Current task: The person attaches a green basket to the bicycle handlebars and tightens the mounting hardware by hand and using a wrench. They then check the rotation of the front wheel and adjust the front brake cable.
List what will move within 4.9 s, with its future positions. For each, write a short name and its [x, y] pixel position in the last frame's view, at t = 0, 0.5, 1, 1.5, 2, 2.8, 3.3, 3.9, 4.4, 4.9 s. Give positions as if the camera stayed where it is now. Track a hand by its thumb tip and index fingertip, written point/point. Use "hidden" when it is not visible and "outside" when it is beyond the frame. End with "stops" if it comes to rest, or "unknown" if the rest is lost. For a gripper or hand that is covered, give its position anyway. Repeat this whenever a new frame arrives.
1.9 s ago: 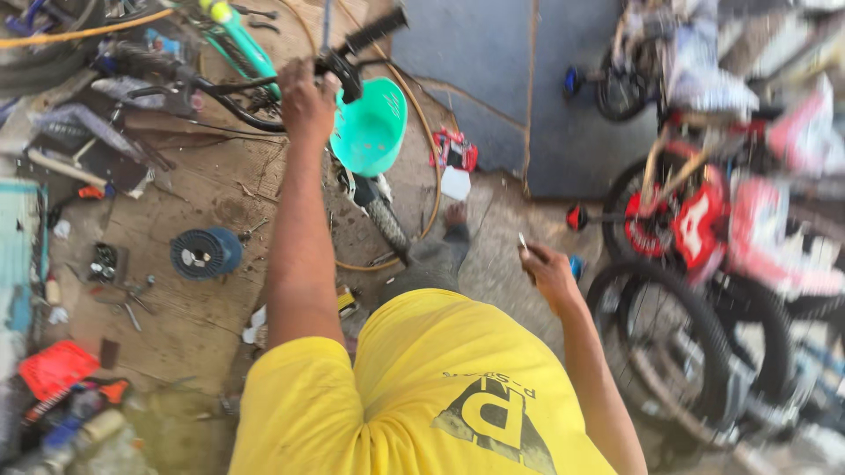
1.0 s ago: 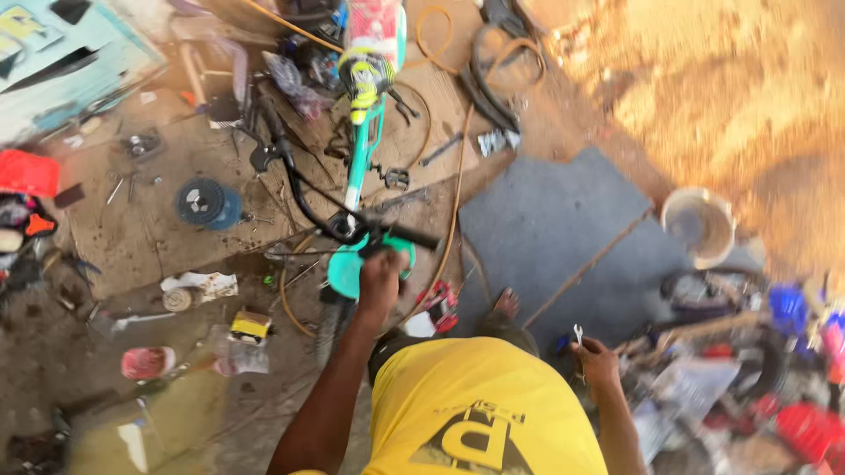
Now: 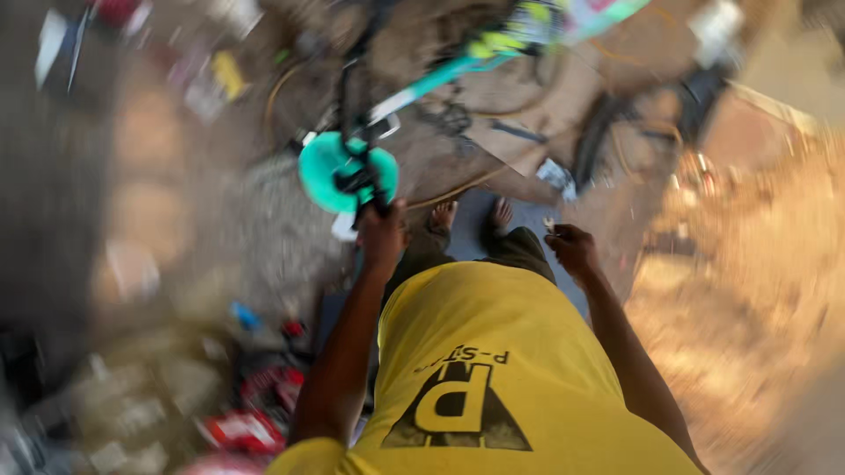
teal children's bicycle with green basket: [422, 87] [421, 88] [405, 86] [416, 89] [422, 80] [372, 111] [405, 86] [368, 113] [397, 85] [361, 112]
small silver wrench: [549, 228] [506, 133] [482, 135] [464, 75] [435, 94] [391, 121] [370, 110] [386, 128] [355, 108] [373, 125]
left hand: [398, 205]/[392, 211] [436, 198]/[433, 202] [444, 191]/[427, 198] [449, 191]/[445, 209] [443, 191]/[439, 201] [442, 188]/[437, 202] [444, 190]/[439, 204] [444, 190]/[438, 200] [427, 191]/[420, 199] [425, 196]/[422, 203]
right hand: [546, 238]/[547, 233] [527, 148]/[526, 139] [494, 137]/[488, 134] [475, 76]/[469, 80] [429, 74]/[422, 76] [385, 118]/[391, 122] [364, 91]/[370, 96] [387, 122]/[389, 127] [349, 90]/[356, 90] [380, 119]/[386, 121]

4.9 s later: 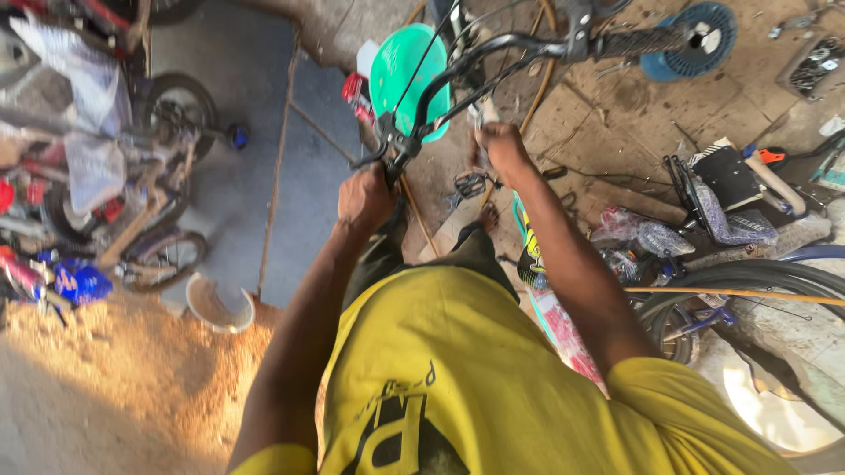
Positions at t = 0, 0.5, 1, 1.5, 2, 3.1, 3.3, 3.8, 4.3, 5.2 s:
teal children's bicycle with green basket: [488, 113] [509, 151] [513, 187] [505, 163] [501, 165] [502, 155] [502, 152] [497, 162] [505, 177] [481, 141]
small silver wrench: [477, 121] [489, 98] [483, 110] hidden hidden hidden [447, 137] [506, 84] [482, 114] hidden
left hand: [392, 178]/[385, 174] [392, 174]/[384, 166] [395, 186]/[386, 171] [390, 178]/[386, 164] [392, 179]/[387, 170] [392, 178]/[389, 168] [394, 175]/[390, 166] [394, 171]/[393, 164] [393, 171]/[391, 162] [403, 169]/[403, 165]
right hand: [481, 130]/[479, 136] [487, 103]/[483, 109] [483, 110]/[496, 102] [494, 96]/[500, 93] [487, 97]/[498, 96] [421, 112]/[420, 106] [445, 139]/[443, 138] [521, 88]/[518, 84] [488, 103]/[480, 105] [505, 81]/[513, 101]

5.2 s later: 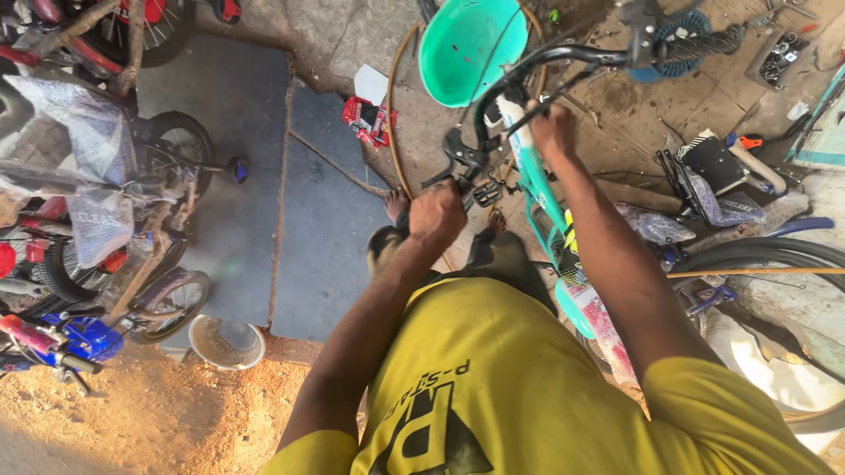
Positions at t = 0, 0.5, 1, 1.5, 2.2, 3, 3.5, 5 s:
teal children's bicycle with green basket: [528, 161] [545, 161] [560, 150] [564, 160] [560, 155] [570, 172] [567, 154] [564, 154]
small silver wrench: hidden hidden [549, 97] [515, 109] [521, 100] [531, 111] [594, 149] hidden
left hand: [453, 195]/[451, 191] [451, 189]/[450, 190] [456, 185]/[449, 181] [449, 179]/[443, 174] [442, 190]/[439, 183] [438, 180]/[436, 172] [445, 185]/[444, 174] [441, 169]/[436, 169]
right hand: [531, 101]/[538, 119] [528, 107]/[534, 110] [554, 98]/[551, 97] [522, 102]/[513, 106] [543, 93]/[535, 99] [538, 116]/[538, 115] [622, 117]/[614, 130] outside

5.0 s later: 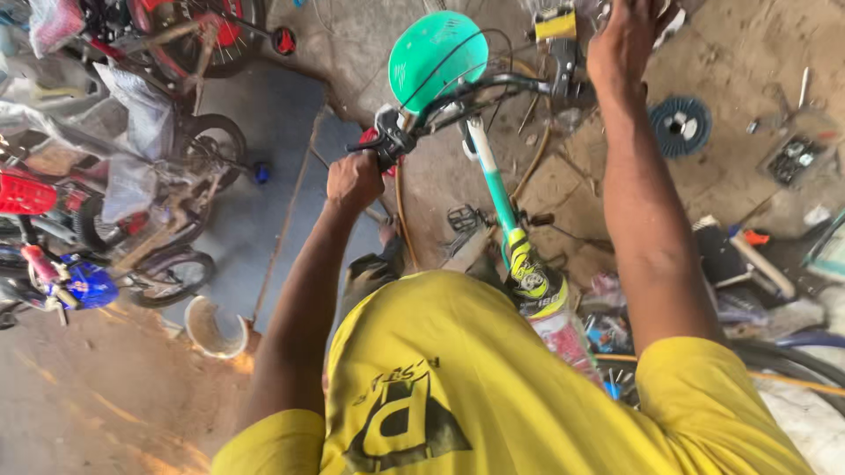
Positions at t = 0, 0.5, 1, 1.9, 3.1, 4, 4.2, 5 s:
teal children's bicycle with green basket: [495, 187] [495, 177] [490, 183] [477, 183] [464, 119] [487, 177] [495, 206] [493, 179]
small silver wrench: hidden hidden hidden hidden [439, 157] [476, 130] [470, 146] [474, 127]
left hand: [377, 178]/[375, 178] [368, 165]/[369, 159] [373, 166]/[371, 165] [374, 172]/[378, 173] stops
right hand: [625, 38]/outside [620, 20]/outside [498, 172]/[505, 186] [495, 42]/[491, 24] [465, 153]/[462, 152] [488, 126]/[494, 128] [467, 147]/[464, 150] [484, 124]/[485, 125]

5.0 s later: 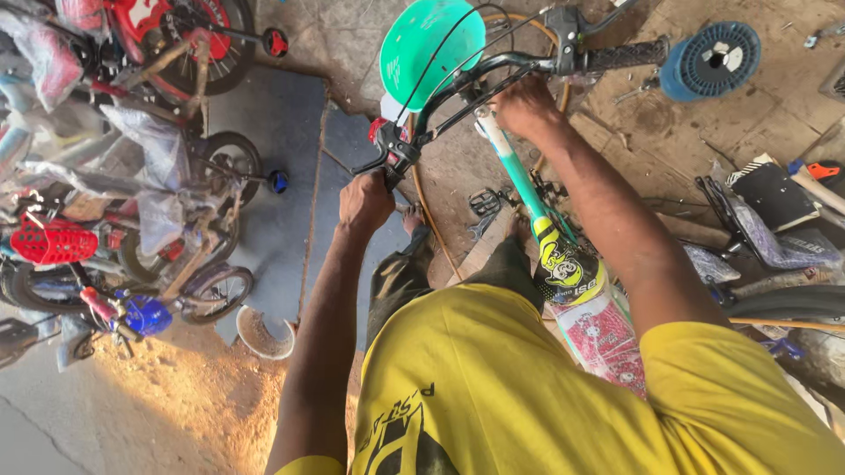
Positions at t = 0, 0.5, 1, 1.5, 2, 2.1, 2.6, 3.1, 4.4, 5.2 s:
teal children's bicycle with green basket: [515, 169] [490, 143] [512, 168] [514, 172] [514, 168] [514, 167] [509, 164] [488, 112] [504, 155] [504, 159]
small silver wrench: [486, 111] [481, 146] [484, 110] [489, 120] [494, 115] [489, 107] [497, 108] [493, 118] [491, 110] [493, 127]
right hand: [497, 106]/[498, 106] [483, 137]/[481, 143] [500, 98]/[502, 96] [488, 115]/[494, 115] [500, 119]/[504, 119] [499, 106]/[502, 112] [498, 111]/[510, 107] [494, 118]/[496, 135] [494, 107]/[504, 102] [491, 128]/[506, 128]

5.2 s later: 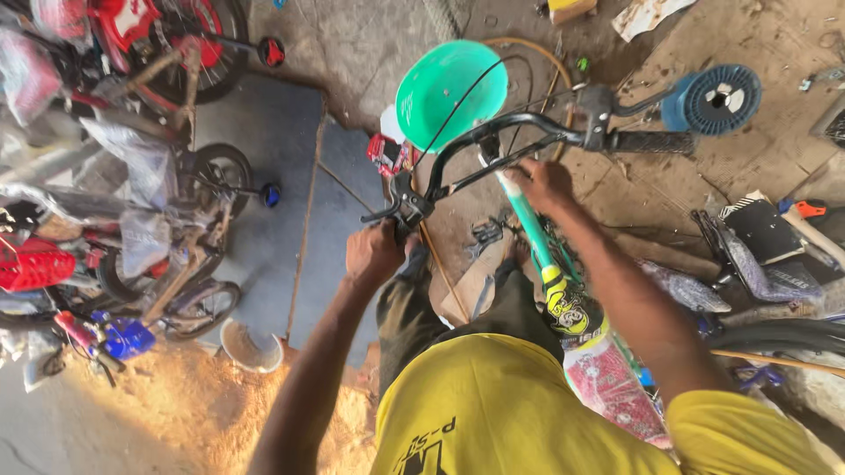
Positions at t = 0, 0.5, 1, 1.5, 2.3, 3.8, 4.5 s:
teal children's bicycle with green basket: [526, 214] [527, 206] [509, 178] [517, 198] [532, 213] [530, 212] [558, 201]
small silver wrench: [510, 172] [498, 183] [487, 194] [489, 194] hidden hidden hidden
left hand: [414, 235]/[395, 224] [396, 245]/[390, 239] [388, 254]/[382, 253] [395, 237]/[388, 244] [400, 232]/[395, 232] [422, 187]/[412, 162] [405, 186]/[392, 166]
right hand: [508, 173]/[522, 172] [502, 201]/[502, 207] [475, 215]/[467, 209] [482, 197]/[478, 205] [487, 197]/[484, 202] [560, 316]/[563, 316] [623, 300]/[614, 305]

